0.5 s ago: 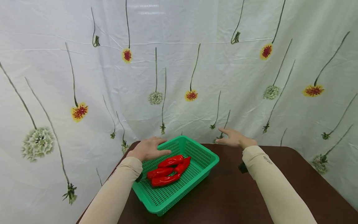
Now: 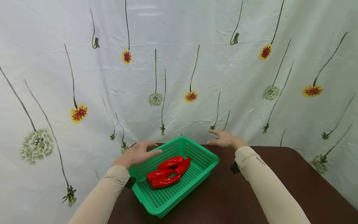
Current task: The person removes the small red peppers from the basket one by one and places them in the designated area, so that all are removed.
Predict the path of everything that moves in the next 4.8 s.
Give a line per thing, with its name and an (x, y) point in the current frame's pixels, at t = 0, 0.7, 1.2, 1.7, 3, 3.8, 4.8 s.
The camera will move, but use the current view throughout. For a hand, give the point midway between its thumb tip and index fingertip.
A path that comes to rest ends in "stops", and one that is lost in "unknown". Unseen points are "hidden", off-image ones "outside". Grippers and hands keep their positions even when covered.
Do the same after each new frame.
left hand: (153, 149) (139, 153) (134, 163) (130, 170) (136, 186) (135, 189) (136, 191)
right hand: (200, 136) (185, 140) (180, 142) (179, 145) (173, 151) (169, 154) (168, 158)

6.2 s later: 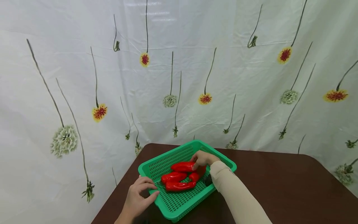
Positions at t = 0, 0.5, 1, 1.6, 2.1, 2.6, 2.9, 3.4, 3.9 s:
small red pepper: (184, 167) (184, 163) (185, 153) (187, 144) (200, 140) (211, 142) (219, 143) (230, 142) (236, 145)
right hand: (184, 166) (184, 162) (185, 155) (186, 149) (196, 146) (205, 150) (214, 150) (225, 148) (230, 150)

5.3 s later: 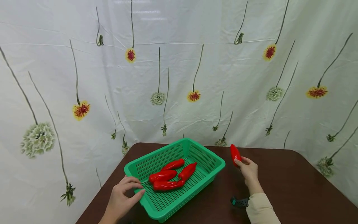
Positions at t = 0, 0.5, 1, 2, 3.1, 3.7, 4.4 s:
small red pepper: (235, 155) (237, 158) (238, 162) (237, 165) stops
right hand: (231, 158) (231, 161) (233, 163) (231, 166) (233, 165) (227, 153) (201, 152)

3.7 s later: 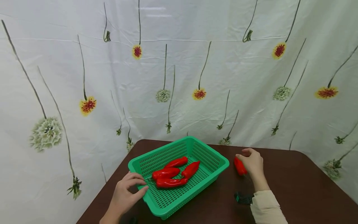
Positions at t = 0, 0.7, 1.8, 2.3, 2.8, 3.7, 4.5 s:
right hand: (232, 153) (206, 151) (186, 158) (184, 160) (180, 164) (179, 170) (182, 175)

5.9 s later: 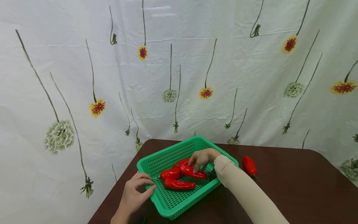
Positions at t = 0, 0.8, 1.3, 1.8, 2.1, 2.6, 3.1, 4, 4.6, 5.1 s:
small red pepper: (192, 172) (190, 160) (191, 153) (195, 148) (203, 147) (220, 150) (237, 151) (258, 159) (264, 163) (264, 167)
right hand: (183, 170) (181, 156) (183, 149) (187, 143) (195, 142) (213, 144) (230, 146) (251, 154) (258, 159) (259, 164)

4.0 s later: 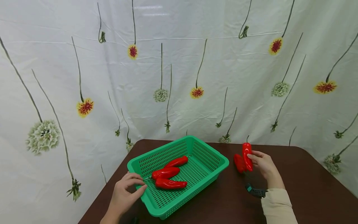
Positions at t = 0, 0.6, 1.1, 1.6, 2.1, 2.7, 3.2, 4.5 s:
small red pepper: (247, 157) (253, 160) (253, 164) (250, 164) (250, 164) (253, 166) stops
right hand: (241, 152) (248, 157) (249, 162) (247, 164) (248, 164) (247, 156) (229, 145) (174, 153)

